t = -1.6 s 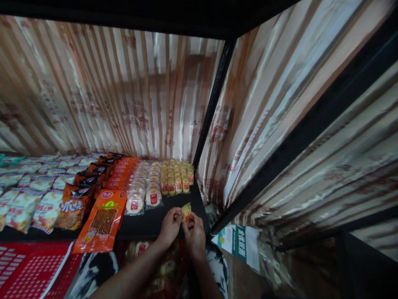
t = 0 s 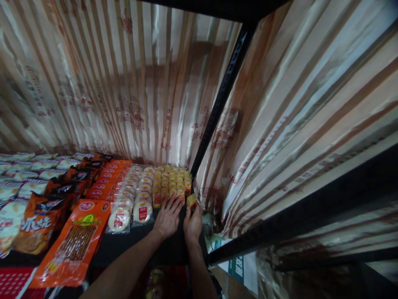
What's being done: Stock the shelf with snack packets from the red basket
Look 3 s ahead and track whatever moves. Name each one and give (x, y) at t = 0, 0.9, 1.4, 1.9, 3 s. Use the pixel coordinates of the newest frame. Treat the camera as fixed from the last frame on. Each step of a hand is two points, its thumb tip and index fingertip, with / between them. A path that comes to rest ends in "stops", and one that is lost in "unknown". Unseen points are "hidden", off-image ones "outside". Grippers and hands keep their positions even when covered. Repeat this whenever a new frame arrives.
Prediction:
small yellow snack packet with red label: (192, 201) (189, 194) (188, 193) (189, 192) (187, 195)
left hand: (176, 216)/(184, 202) (176, 216)/(184, 201) (176, 216)/(184, 202) (176, 216)/(184, 202) (174, 236)/(177, 225)
right hand: (190, 207)/(195, 201) (188, 200)/(187, 199) (187, 204)/(186, 197) (188, 205)/(186, 198) (176, 233)/(172, 224)

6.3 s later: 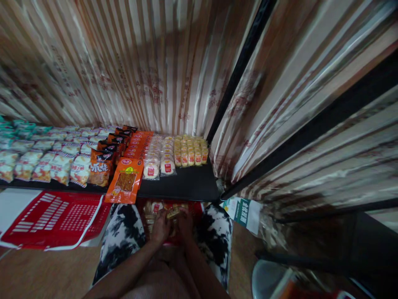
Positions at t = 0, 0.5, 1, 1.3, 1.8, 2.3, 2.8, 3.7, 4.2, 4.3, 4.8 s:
small yellow snack packet with red label: (173, 213) (172, 213) (172, 211) (173, 208) (174, 208) (175, 205) (175, 203) (178, 199) (176, 200) (176, 199) (181, 197)
left hand: (167, 221)/(170, 213) (167, 220)/(169, 212) (168, 217)/(170, 211) (168, 216)/(169, 209) (167, 215)/(170, 207) (169, 214)/(172, 206) (166, 207)/(171, 203) (171, 197)/(170, 194) (172, 194)/(172, 191) (171, 194)/(172, 191) (175, 192)/(176, 187)

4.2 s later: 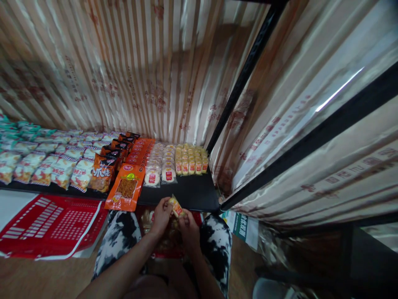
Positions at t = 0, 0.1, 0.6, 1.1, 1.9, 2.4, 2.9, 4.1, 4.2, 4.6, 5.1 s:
small yellow snack packet with red label: (177, 208) (177, 208) (181, 206) (185, 197) (184, 180) (183, 175) (182, 173) stops
left hand: (173, 202)/(172, 200) (172, 202)/(173, 200) (176, 200)/(176, 196) (177, 198)/(178, 194) (179, 193)/(182, 186) (177, 189)/(180, 180) (175, 191)/(179, 181) (175, 191)/(179, 181) (175, 191)/(179, 181) (173, 193)/(179, 181) (175, 195)/(179, 187)
right hand: (182, 215)/(180, 211) (182, 215)/(180, 212) (180, 212)/(183, 205) (185, 203)/(187, 199) (183, 185)/(187, 184) (183, 179)/(186, 178) (182, 176)/(185, 175) (183, 179)/(182, 177) (182, 179)/(182, 177) (183, 179)/(182, 178) (184, 188)/(182, 185)

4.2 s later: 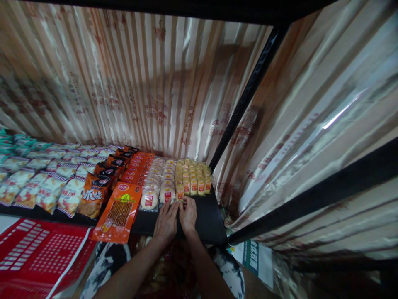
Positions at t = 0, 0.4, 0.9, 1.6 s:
left hand: (173, 217)/(178, 204) (172, 219)/(179, 204) (173, 223)/(178, 212) (167, 263)/(173, 245)
right hand: (182, 202)/(181, 198) (183, 202)/(182, 200) (184, 214)/(181, 210) (174, 250)/(167, 247)

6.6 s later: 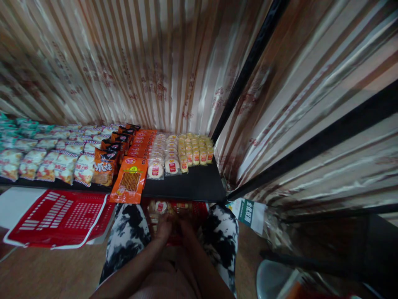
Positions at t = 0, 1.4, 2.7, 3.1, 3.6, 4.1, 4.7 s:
small yellow snack packet with red label: hidden hidden (176, 217) (177, 215) (179, 212) (179, 211) (183, 212)
right hand: (174, 217)/(174, 217) (180, 221)/(175, 216) (183, 222)/(179, 215) (185, 219)/(182, 213) (188, 215)/(184, 212) (189, 213)/(185, 216) (191, 207)/(190, 202)

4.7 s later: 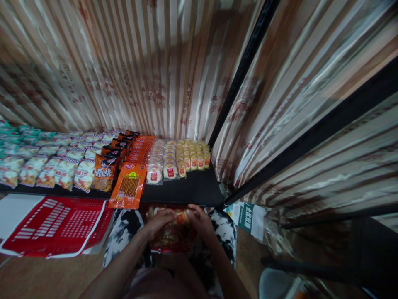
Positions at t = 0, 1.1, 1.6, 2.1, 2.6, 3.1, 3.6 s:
small yellow snack packet with red label: (181, 217) (193, 198) (196, 193) (198, 183) (195, 172) (192, 168) (191, 168)
left hand: (178, 215)/(178, 217) (188, 206)/(188, 203) (185, 198)/(190, 194) (188, 185)/(190, 177) stops
right hand: (188, 211)/(187, 207) (190, 204)/(194, 197) (193, 196)/(197, 190) (194, 186)/(200, 180) (193, 174)/(198, 168) (191, 170)/(194, 164) (191, 174)/(195, 165)

